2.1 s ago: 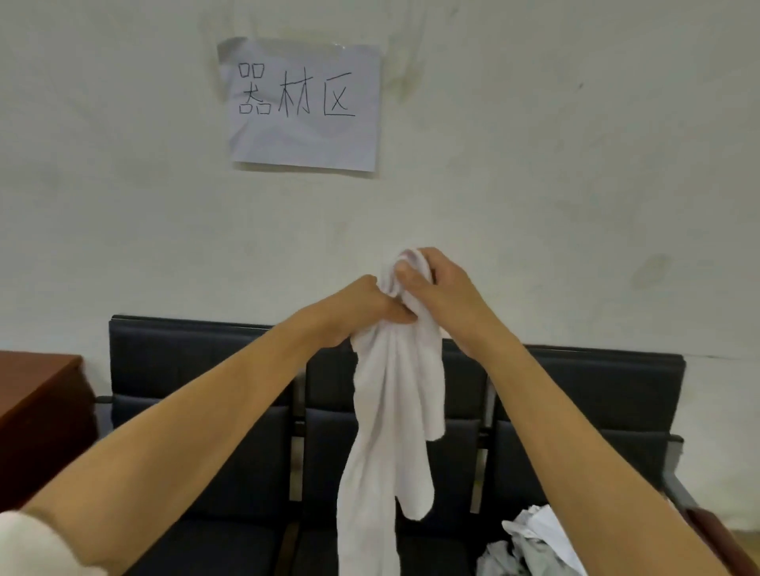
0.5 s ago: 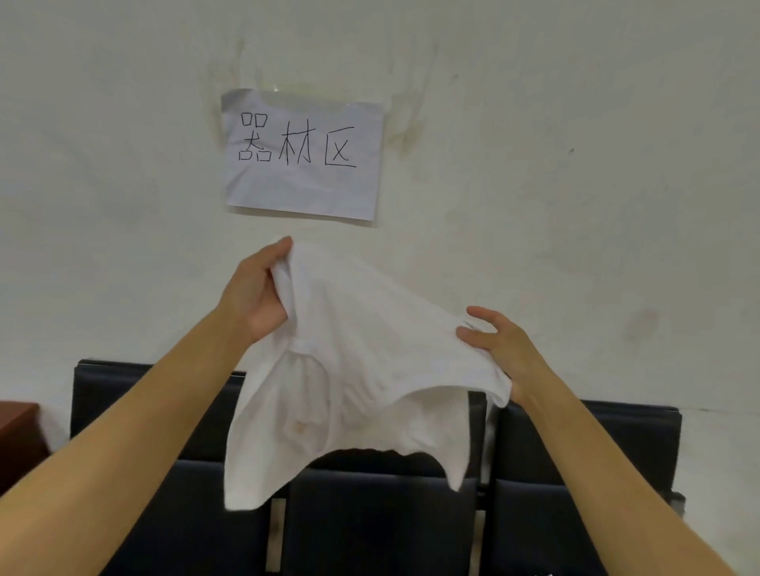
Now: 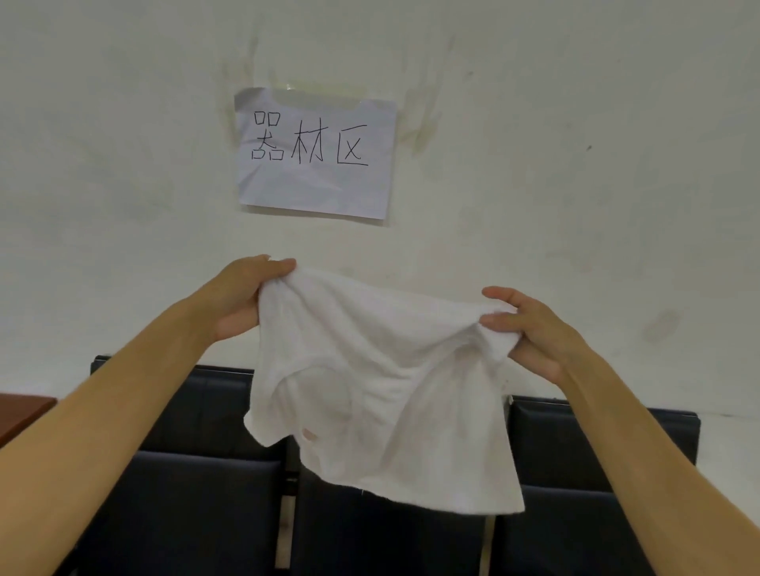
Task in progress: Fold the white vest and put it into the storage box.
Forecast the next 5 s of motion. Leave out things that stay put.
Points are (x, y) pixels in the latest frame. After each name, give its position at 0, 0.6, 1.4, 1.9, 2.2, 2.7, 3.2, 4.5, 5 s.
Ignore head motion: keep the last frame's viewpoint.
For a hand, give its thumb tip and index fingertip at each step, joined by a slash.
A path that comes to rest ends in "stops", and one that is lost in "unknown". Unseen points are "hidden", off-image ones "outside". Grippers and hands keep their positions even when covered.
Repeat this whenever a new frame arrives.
white vest: (386, 386) (361, 359) (349, 380) (360, 377) (388, 379) (390, 399) (403, 443) outside outside
left hand: (297, 264)/(291, 264) (280, 262)/(280, 254) (240, 265)/(244, 255) (231, 276)/(231, 257) (246, 295)/(238, 284) (269, 280)/(246, 293) (270, 345)/(261, 343) outside outside
right hand: (479, 320)/(476, 294) (495, 308)/(481, 285) (495, 331)/(486, 315) (534, 313)/(508, 309) (558, 297)/(534, 293) (520, 308)/(534, 324) (560, 378)/(565, 384) outside outside

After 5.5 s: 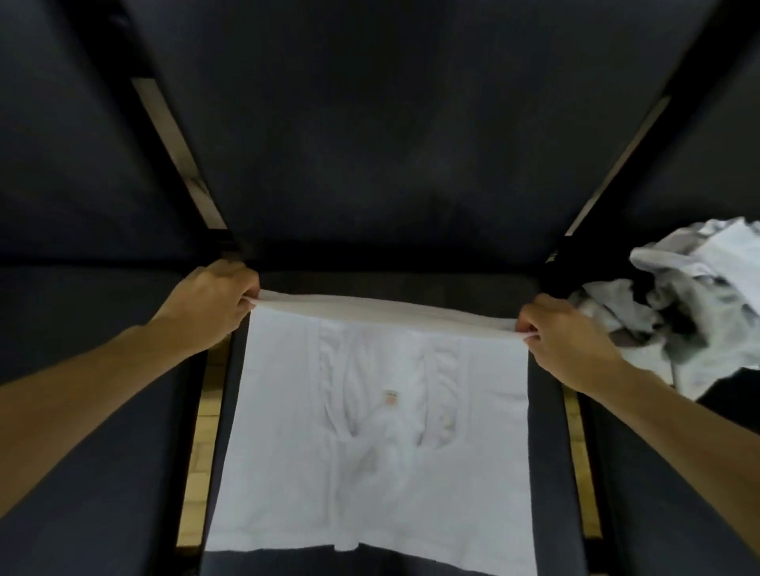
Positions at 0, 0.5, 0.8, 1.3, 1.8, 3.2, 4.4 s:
white vest: (380, 428) (383, 488) (384, 491) (382, 492) (376, 470) (398, 485) hidden
left hand: (250, 302)/(251, 301) (185, 513)/(205, 508) outside/(204, 562) (316, 534)/(318, 495) (337, 467)/(308, 393) (346, 467)/(333, 416) unknown
right hand: (534, 334)/(525, 337) (535, 531)/(524, 540) (537, 573)/(517, 573) (472, 522)/(447, 488) (425, 433)/(435, 408) (478, 471)/(470, 440) unknown

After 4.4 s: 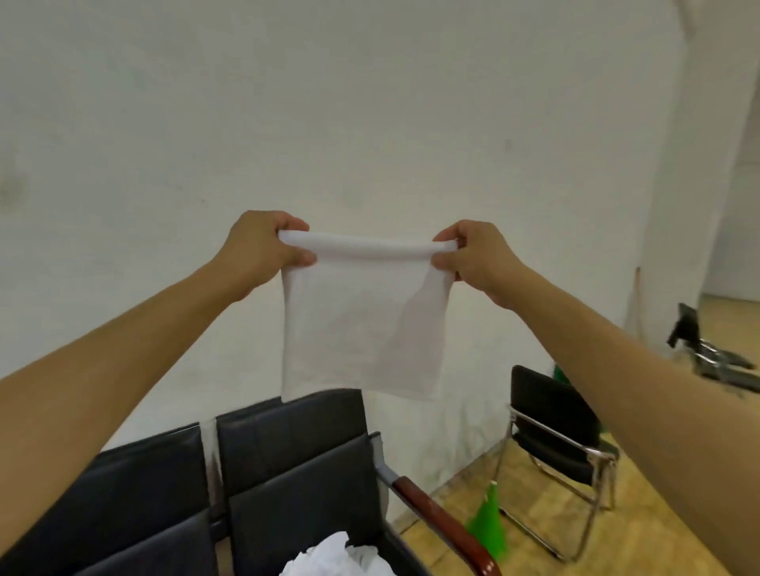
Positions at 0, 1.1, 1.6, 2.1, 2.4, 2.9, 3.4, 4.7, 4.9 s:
white vest: (365, 315) outside outside outside outside outside outside hidden hidden
left hand: (315, 259)/(310, 229) outside outside outside outside outside outside outside outside
right hand: (436, 261)/(434, 246) outside outside outside outside outside outside outside outside

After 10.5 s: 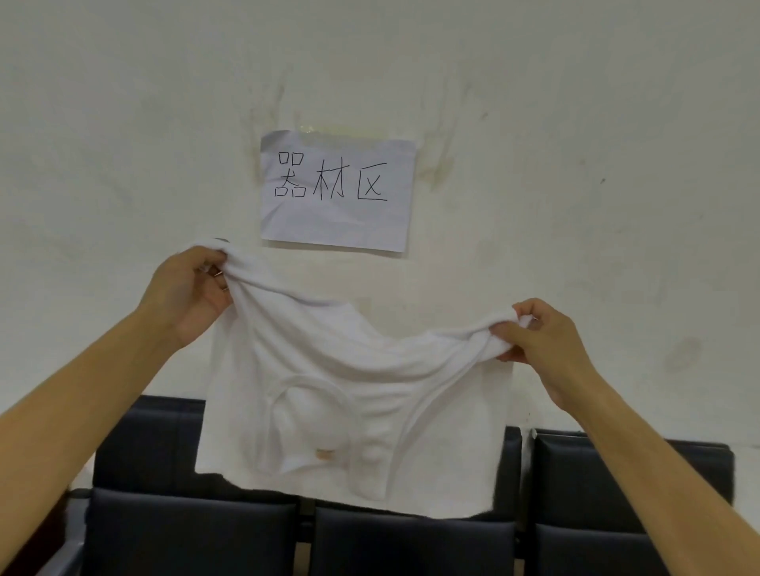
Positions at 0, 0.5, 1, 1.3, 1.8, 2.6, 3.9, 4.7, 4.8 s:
white vest: (356, 410) (389, 435) (384, 423) (387, 443) (390, 432) (372, 401) (395, 433) outside outside
left hand: (227, 259)/(228, 247) (418, 314)/(413, 315) (416, 295)/(418, 309) (421, 313)/(424, 325) (283, 276)/(285, 266) (240, 265)/(242, 258) (244, 298)/(246, 303) (264, 447)/(280, 447) (259, 483)/(279, 485)
right hand: (494, 323)/(502, 321) (419, 303)/(417, 302) (419, 321)/(411, 328) (421, 311)/(424, 350) (529, 308)/(514, 295) (546, 300)/(554, 282) (605, 366)/(626, 385) (690, 527)/(709, 533) (688, 551)/(697, 550)

